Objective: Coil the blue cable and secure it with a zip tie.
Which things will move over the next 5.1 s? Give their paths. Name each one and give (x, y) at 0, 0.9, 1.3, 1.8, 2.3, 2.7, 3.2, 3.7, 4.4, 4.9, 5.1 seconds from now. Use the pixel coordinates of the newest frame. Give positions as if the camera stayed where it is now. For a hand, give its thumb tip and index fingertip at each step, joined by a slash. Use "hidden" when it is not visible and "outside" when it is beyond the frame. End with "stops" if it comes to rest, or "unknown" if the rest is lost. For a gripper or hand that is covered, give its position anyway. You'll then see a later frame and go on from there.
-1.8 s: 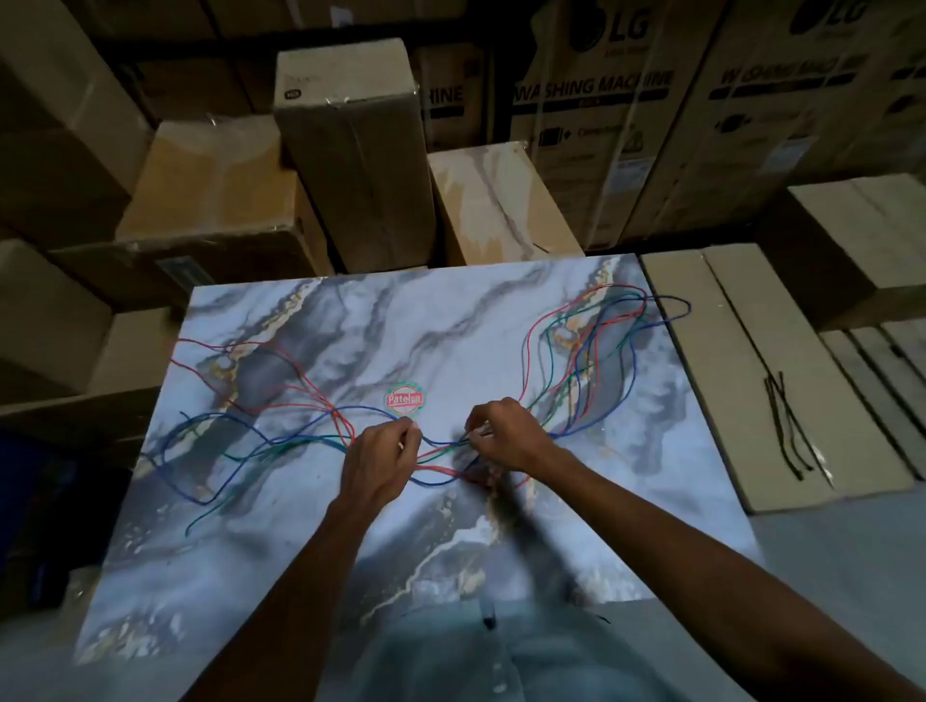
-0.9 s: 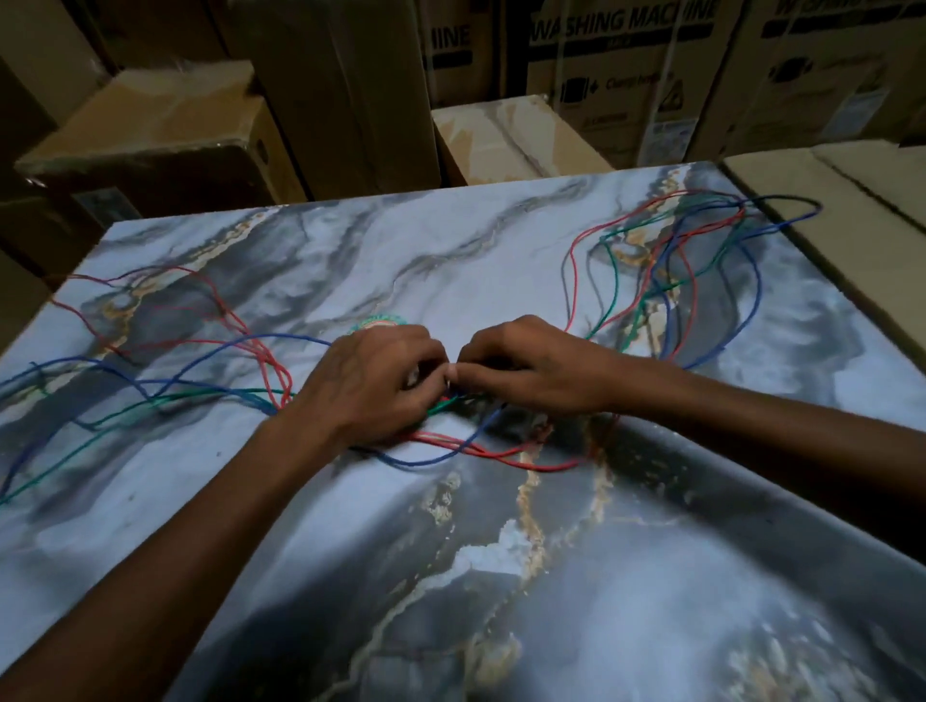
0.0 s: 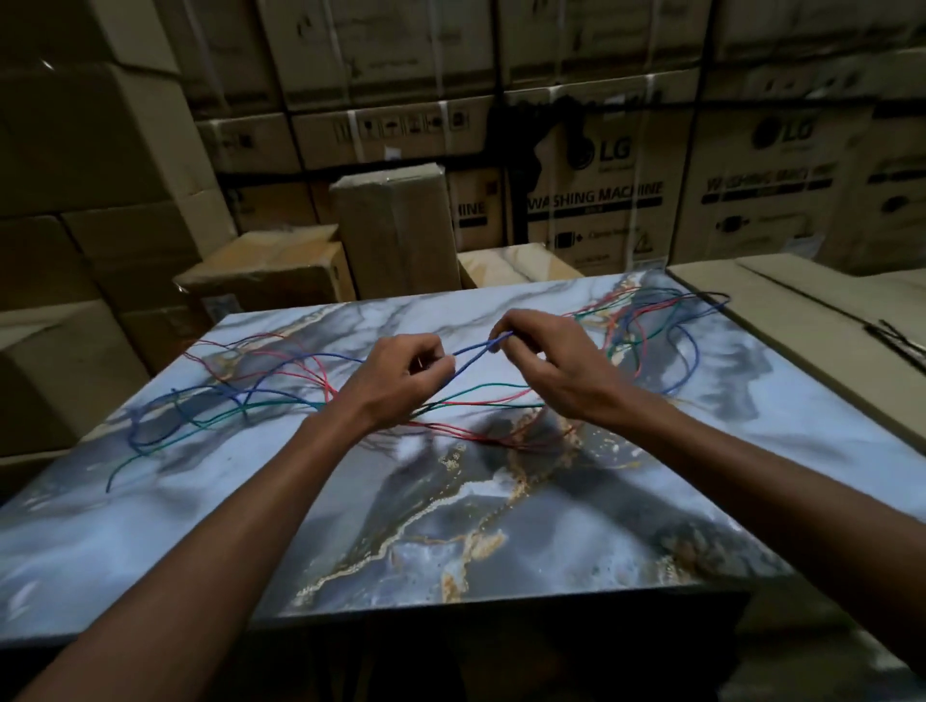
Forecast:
blue cable: (472, 349) (438, 253) (453, 324) (482, 312) (464, 313) (439, 318) (451, 301) (456, 336) (405, 362) (429, 349) (439, 339)
left hand: (452, 361)/(437, 381) (448, 257)/(437, 292) (445, 321)/(440, 367) (422, 332)/(403, 352) (384, 304)/(402, 323) (385, 322)/(402, 333) (443, 301)/(440, 337) (414, 292)/(432, 312) (350, 289)/(381, 275) (430, 321)/(456, 348) (436, 314)/(457, 361)
right hand: (507, 339)/(495, 351) (459, 296)/(448, 282) (454, 347)/(442, 313) (579, 286)/(580, 309) (537, 305)/(539, 263) (461, 322)/(476, 317) (466, 315)/(458, 292) (464, 343)/(468, 349) (447, 377)/(429, 371) (451, 338)/(447, 329) (459, 320)/(462, 312)

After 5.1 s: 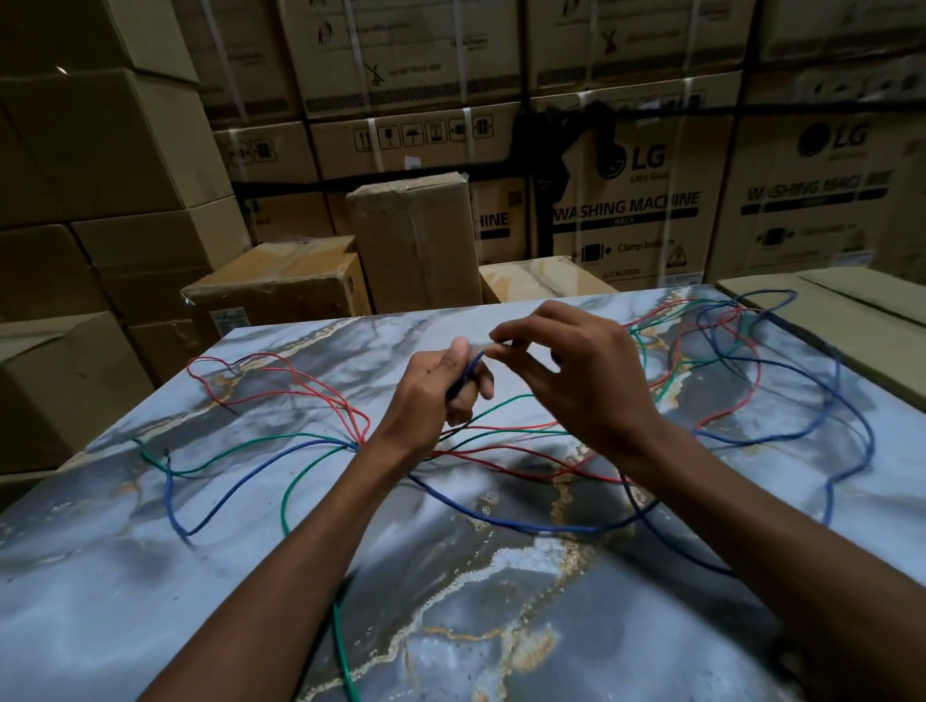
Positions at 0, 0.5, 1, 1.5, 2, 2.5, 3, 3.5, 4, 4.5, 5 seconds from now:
blue cable: (470, 368) (486, 350) (473, 338) (441, 327) (448, 380) (447, 384) (467, 396) (498, 365) (489, 348) (494, 353) (472, 348)
left hand: (465, 335)/(490, 394) (465, 355)/(445, 376) (436, 341)/(418, 360) (391, 334)/(377, 341) (400, 324)/(406, 332) (425, 325)/(448, 339) (469, 347)/(504, 377) (483, 358)/(465, 384) (469, 346)/(452, 373) (464, 339)/(453, 368) (437, 333)/(435, 351)
right hand: (494, 344)/(497, 333) (500, 335)/(492, 321) (551, 341)/(539, 343) (546, 370)/(524, 355) (495, 391)/(469, 383) (488, 396)/(466, 399) (487, 378)/(469, 365) (502, 349)/(489, 337) (506, 350)/(493, 370) (522, 338)/(508, 344) (583, 339)/(572, 335)

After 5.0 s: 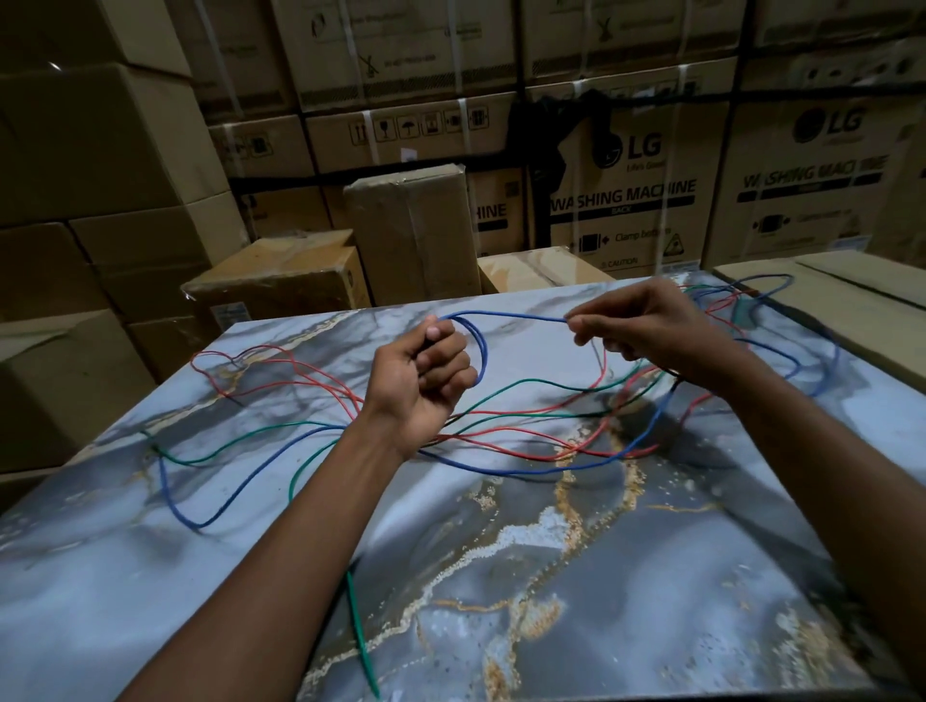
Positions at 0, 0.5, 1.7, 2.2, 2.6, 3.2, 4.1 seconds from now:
blue cable: (475, 333) (438, 360) (494, 352) (446, 332) (419, 321) (483, 332) (406, 318)
left hand: (440, 319)/(439, 336) (410, 310)/(427, 315) (494, 340)/(495, 390) (424, 311)/(399, 347) (384, 299)/(374, 335) (454, 312)/(439, 349) (365, 306)/(358, 322)
right hand: (583, 323)/(572, 319) (520, 378)/(501, 377) (516, 359)/(529, 332) (606, 367)/(604, 341) (656, 349)/(617, 318) (506, 312)/(495, 323) (560, 339)/(543, 319)

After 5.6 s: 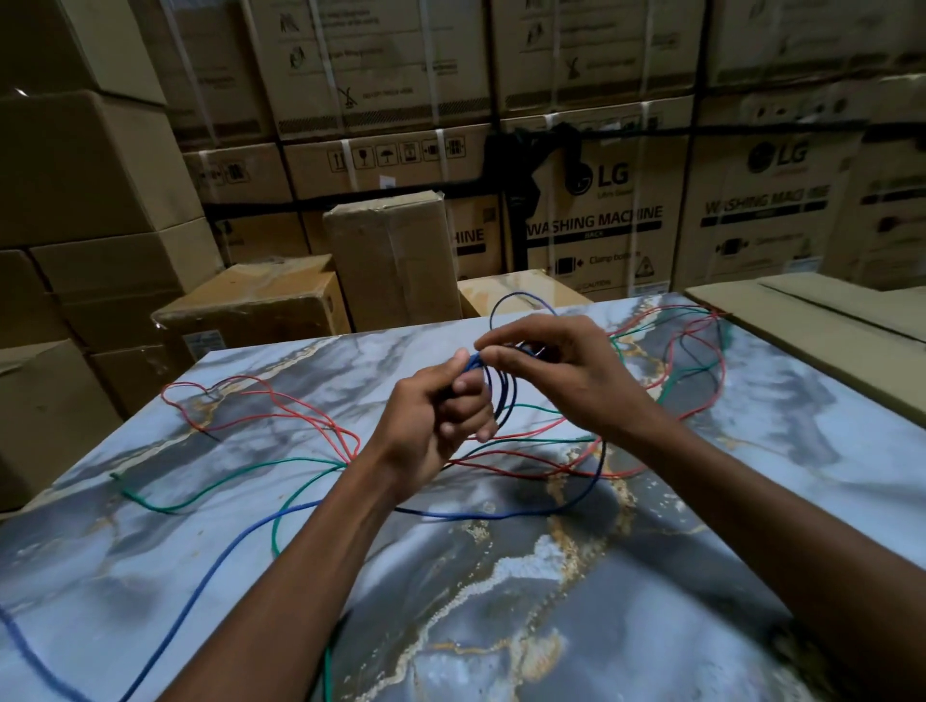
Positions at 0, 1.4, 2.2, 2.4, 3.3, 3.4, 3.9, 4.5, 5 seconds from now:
blue cable: (495, 379) (445, 361) (465, 363) (431, 352) (427, 383) (431, 385) (470, 389) (489, 390) (498, 395)
left hand: (469, 352)/(462, 389) (404, 338)/(390, 373) (419, 331)/(409, 373) (381, 328)/(383, 364) (409, 332)/(439, 352) (417, 334)/(443, 357) (466, 350)/(484, 403) (449, 356)/(430, 394) (459, 354)/(432, 397)
right hand: (491, 352)/(483, 344) (634, 342)/(610, 345) (511, 334)/(513, 368) (551, 345)/(535, 335) (476, 432)/(445, 432) (472, 425)/(453, 411) (490, 372)/(500, 344) (501, 372)/(480, 373) (512, 389)/(493, 390)

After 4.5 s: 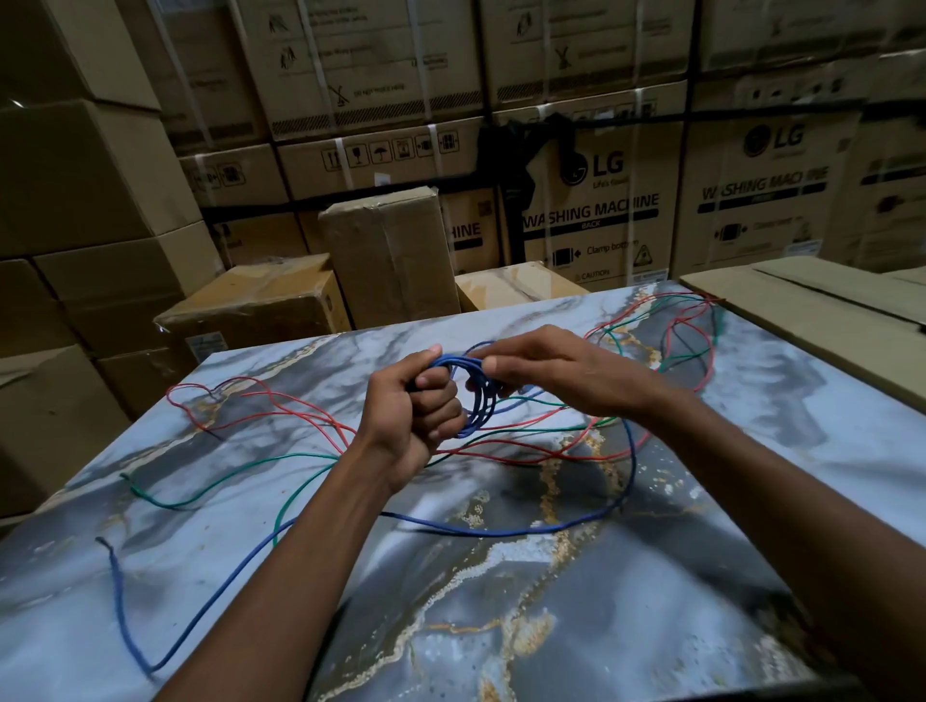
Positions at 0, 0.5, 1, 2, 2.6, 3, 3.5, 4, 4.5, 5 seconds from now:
blue cable: (477, 382) (486, 387) (480, 382) (432, 369) (471, 372) (407, 349) (410, 344) (421, 370) (469, 374) (474, 377)
left hand: (438, 350)/(420, 388) (448, 348)/(422, 390) (441, 342)/(423, 384) (386, 340)/(384, 376) (425, 333)/(405, 377) (349, 336)/(349, 361) (347, 322)/(368, 348) (395, 327)/(421, 352) (462, 342)/(485, 383) (441, 342)/(417, 382)
right hand: (489, 365)/(469, 366) (500, 381)/(482, 382) (489, 381)/(511, 389) (578, 386)/(543, 337) (528, 343)/(535, 352) (546, 347)/(532, 330) (519, 369)/(499, 367) (461, 397)/(447, 391) (481, 363)/(486, 323) (489, 355)/(492, 352)

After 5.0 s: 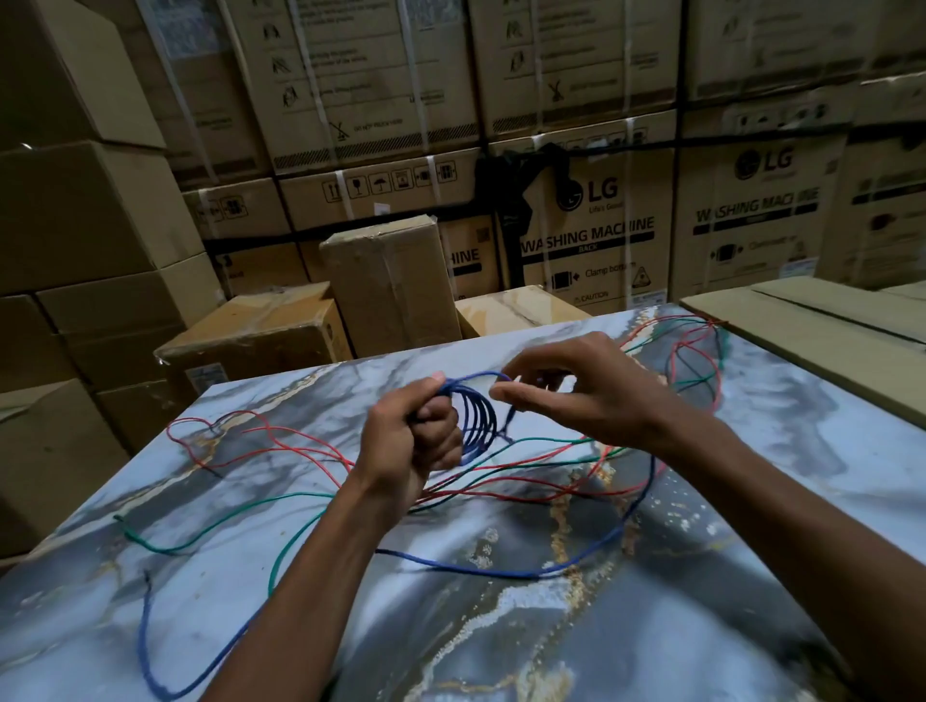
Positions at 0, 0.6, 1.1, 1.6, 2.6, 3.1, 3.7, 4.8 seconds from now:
blue cable: (479, 412) (475, 402) (458, 397) (391, 379) (456, 409) (458, 392) (415, 376) (431, 414)
left hand: (444, 377)/(421, 419) (425, 370)/(406, 411) (404, 362)/(387, 406) (335, 363)/(328, 404) (422, 359)/(411, 411) (400, 355)/(401, 395) (358, 355)/(371, 364) (417, 365)/(441, 385)
right hand: (494, 390)/(497, 386) (489, 424)/(475, 413) (507, 378)/(510, 408) (694, 278)/(683, 309) (482, 361)/(464, 349) (534, 358)/(555, 382) (505, 417)/(467, 385) (462, 419)/(447, 417)

